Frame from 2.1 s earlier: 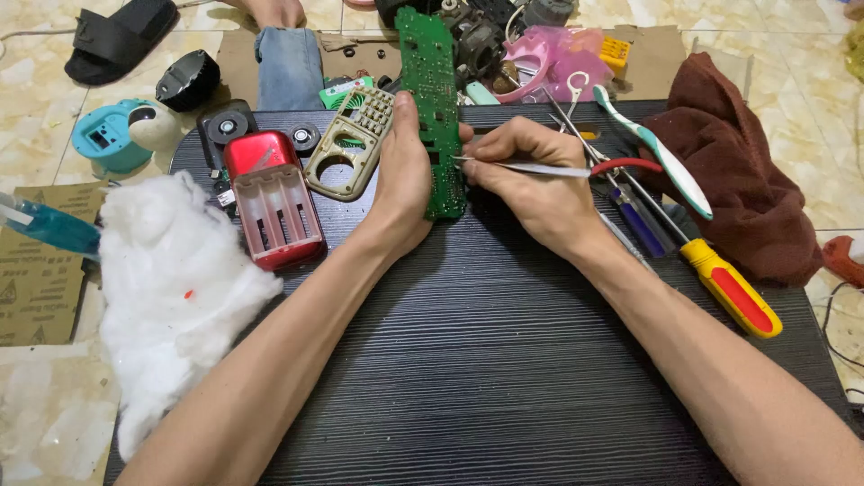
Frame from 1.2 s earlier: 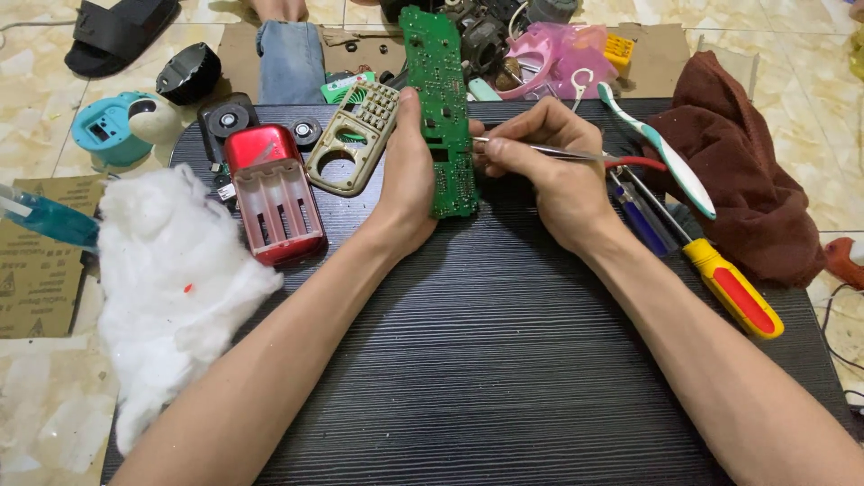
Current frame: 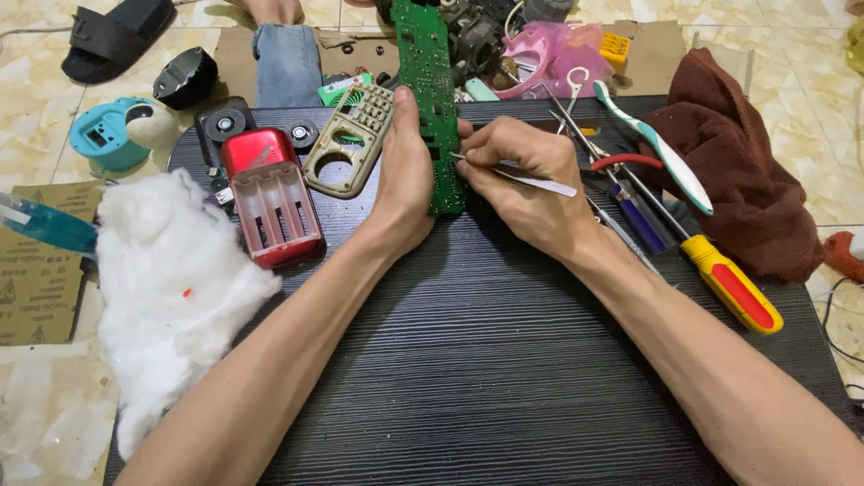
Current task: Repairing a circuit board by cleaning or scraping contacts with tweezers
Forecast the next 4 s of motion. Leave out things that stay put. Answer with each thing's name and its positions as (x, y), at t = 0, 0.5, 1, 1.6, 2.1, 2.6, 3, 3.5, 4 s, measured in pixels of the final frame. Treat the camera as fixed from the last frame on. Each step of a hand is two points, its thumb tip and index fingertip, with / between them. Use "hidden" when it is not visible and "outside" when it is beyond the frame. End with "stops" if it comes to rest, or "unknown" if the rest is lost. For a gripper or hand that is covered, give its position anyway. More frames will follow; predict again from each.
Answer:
green circuit board: (435, 108) (434, 119) (434, 106) (439, 104) (447, 104) (448, 103) (454, 104) stops
metal tweezers: (516, 174) (528, 176) (531, 151) (530, 151) (533, 155) (534, 156) (537, 143) (532, 131) (535, 135)
left hand: (393, 95)/(456, 118) (389, 100)/(460, 114) (398, 87)/(458, 113) (408, 89)/(462, 112) (419, 90)/(470, 114) (419, 90)/(470, 116) (424, 94)/(477, 130) (435, 97)/(481, 137) (430, 88)/(484, 137)
right hand: (464, 171)/(471, 170) (474, 164)/(487, 166) (480, 155)/(492, 152) (484, 155)/(499, 156) (485, 157)/(502, 160) (484, 156)/(500, 157) (486, 151)/(512, 153) (486, 146)/(477, 142) (485, 147)/(513, 152)

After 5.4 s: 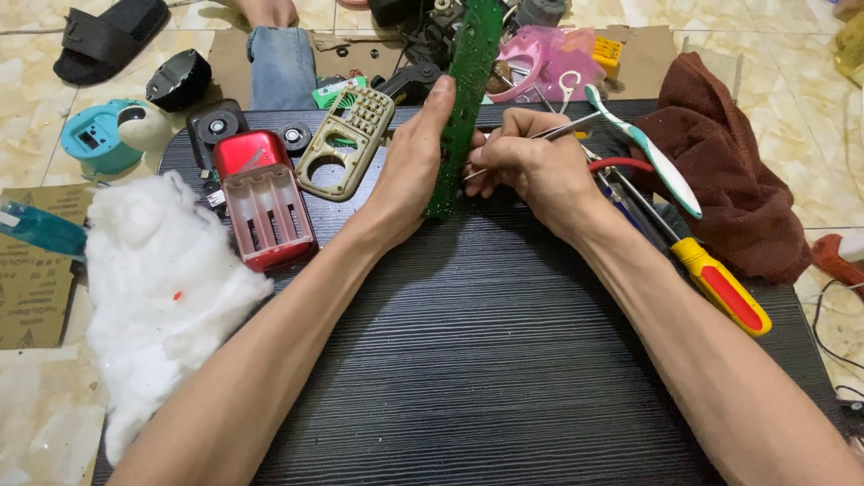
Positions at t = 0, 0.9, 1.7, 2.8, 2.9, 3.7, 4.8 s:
green circuit board: (466, 105) (468, 108) (461, 103) (465, 105) (466, 106) (451, 115) (465, 116)
metal tweezers: (533, 139) (517, 138) (532, 152) (519, 130) (515, 135) (523, 147) (499, 128)
left hand: (443, 85)/(481, 143) (446, 92)/(451, 94) (434, 84)/(475, 123) (441, 95)/(461, 95) (443, 94)/(453, 93) (424, 85)/(468, 105) (454, 99)/(475, 105)
right hand: (480, 154)/(507, 156) (474, 166)/(491, 165) (478, 158)/(496, 165) (474, 149)/(477, 151) (474, 154)/(475, 156) (493, 154)/(498, 149) (473, 132)/(474, 139)

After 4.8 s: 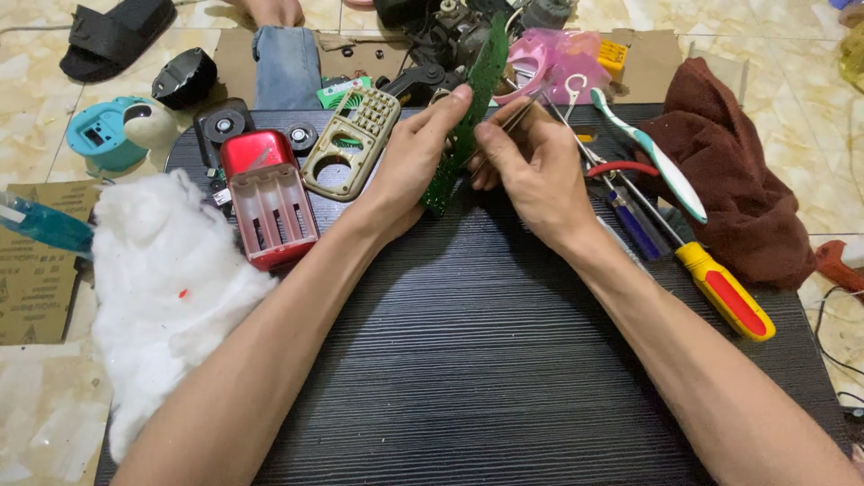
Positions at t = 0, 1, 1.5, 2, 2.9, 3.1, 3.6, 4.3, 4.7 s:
green circuit board: (471, 115) (479, 119) (421, 121) (400, 118) (400, 128) (405, 145) (413, 168) (419, 175) (423, 179)
metal tweezers: (505, 127) (494, 140) (543, 131) (487, 186) (500, 165) (501, 169) stops
left hand: (461, 98)/(481, 104) (474, 96)/(487, 114) (391, 90)/(442, 80) (362, 86)/(411, 78) (441, 147)/(414, 94) (455, 162)/(412, 111) (467, 151)/(461, 140) (466, 181)/(451, 140) (465, 183)/(452, 142)
right hand: (480, 131)/(481, 138) (480, 129)/(481, 136) (506, 139)/(496, 127) (485, 179)/(466, 165) (479, 172)/(483, 166) (485, 175)/(487, 172) (493, 179)/(496, 180) (481, 173)/(490, 184) (479, 169)/(488, 184)

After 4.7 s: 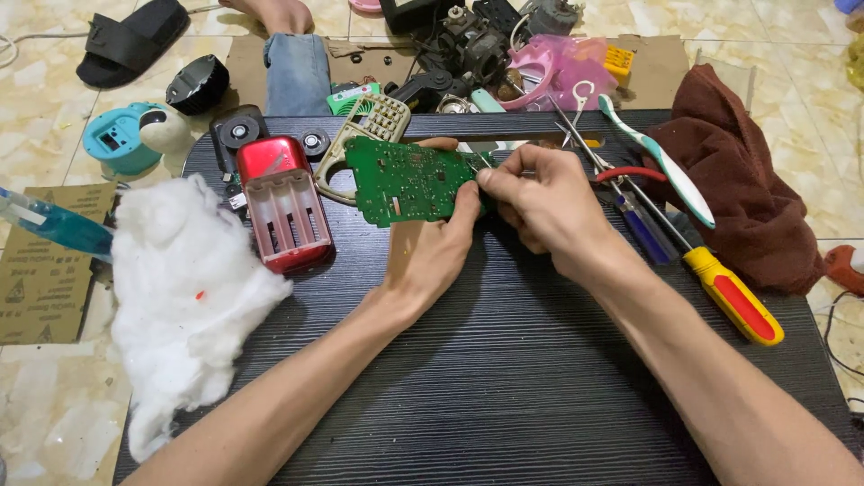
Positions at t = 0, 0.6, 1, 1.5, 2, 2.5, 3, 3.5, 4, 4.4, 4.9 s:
green circuit board: (429, 182) (425, 179) (413, 164) (402, 140) (411, 123) (419, 130) (410, 127) (408, 126) (418, 137) (412, 124) (418, 136)
left hand: (471, 187)/(458, 147) (472, 183)/(455, 139) (468, 180)/(447, 138) (445, 166)/(435, 160) (460, 144)/(458, 144) (461, 148)/(465, 146) (450, 137)/(452, 129) (453, 142)/(453, 142) (461, 146)/(462, 155) (452, 148)/(460, 140) (452, 150)/(467, 134)
right hand: (485, 173)/(494, 187) (483, 173)/(493, 185) (486, 153)/(490, 185) (484, 170)/(495, 163) (485, 162)/(489, 151) (494, 159)/(495, 159) (488, 159)/(476, 148) (486, 161)/(481, 151) (503, 166)/(490, 153) (493, 170)/(491, 162) (494, 173)/(493, 170)

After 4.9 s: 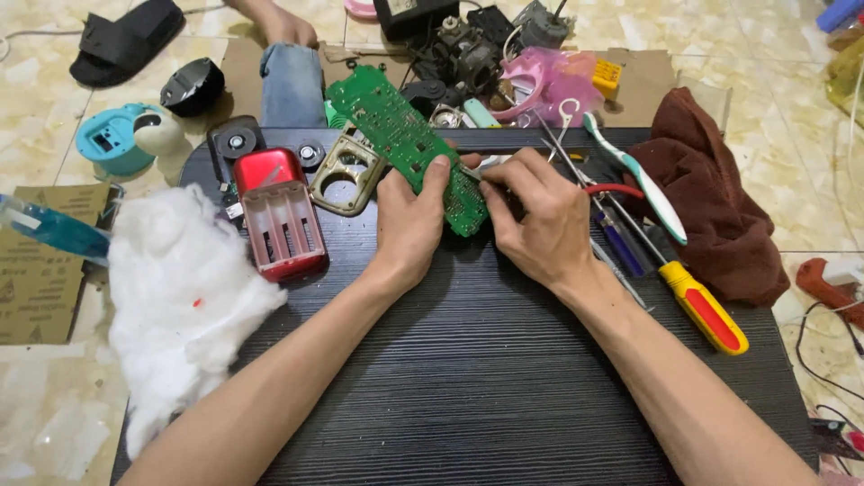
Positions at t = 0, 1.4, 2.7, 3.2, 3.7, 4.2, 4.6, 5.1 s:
green circuit board: (412, 147) (400, 147) (399, 142) (401, 138) (401, 136) (414, 130) (425, 131) (431, 124)
metal tweezers: (499, 186) (489, 184) (495, 168) (500, 168) (503, 166) (490, 153) (526, 164) (535, 175)
left hand: (444, 161)/(458, 146) (431, 155)/(446, 145) (440, 143)/(448, 143) (431, 151)/(435, 147) (429, 153)/(428, 143) (428, 136)/(426, 131) (432, 140)/(423, 125) (426, 131)/(435, 133)
right hand: (484, 182)/(483, 180) (471, 175)/(471, 178) (478, 158)/(484, 163) (484, 158)/(488, 161) (477, 159)/(491, 159) (486, 167)/(479, 156) (504, 160)/(504, 127) (495, 174)/(491, 156)

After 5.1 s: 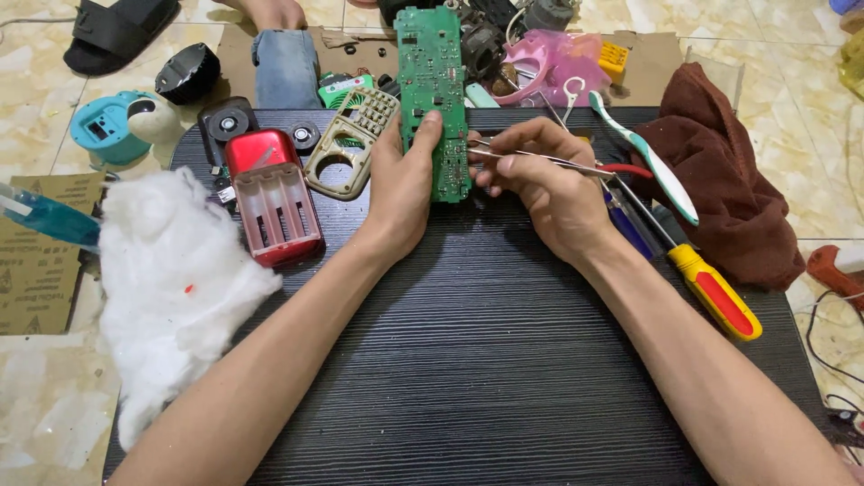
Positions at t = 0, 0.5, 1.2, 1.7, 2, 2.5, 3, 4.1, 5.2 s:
green circuit board: (435, 105) (426, 102) (424, 107) (422, 109) (430, 109) (424, 111) (421, 118) (417, 117) (409, 129)
metal tweezers: (543, 159) (528, 169) (511, 185) (514, 179) (536, 155) (532, 162) (526, 175) (520, 171) (562, 157)
left hand: (429, 113)/(439, 115) (431, 121)/(434, 110) (428, 123)/(427, 111) (426, 123)/(429, 116) (441, 126)/(427, 109) (428, 122)/(417, 113) (426, 125)/(407, 125) (427, 130)/(420, 126) (412, 138)/(408, 134)
right hand: (501, 159)/(497, 139) (469, 164)/(474, 147) (470, 164)/(463, 159) (469, 164)/(464, 156) (486, 146)/(491, 136) (479, 153)/(496, 142) (469, 158)/(481, 152) (468, 154)/(484, 155) (524, 132)/(531, 129)

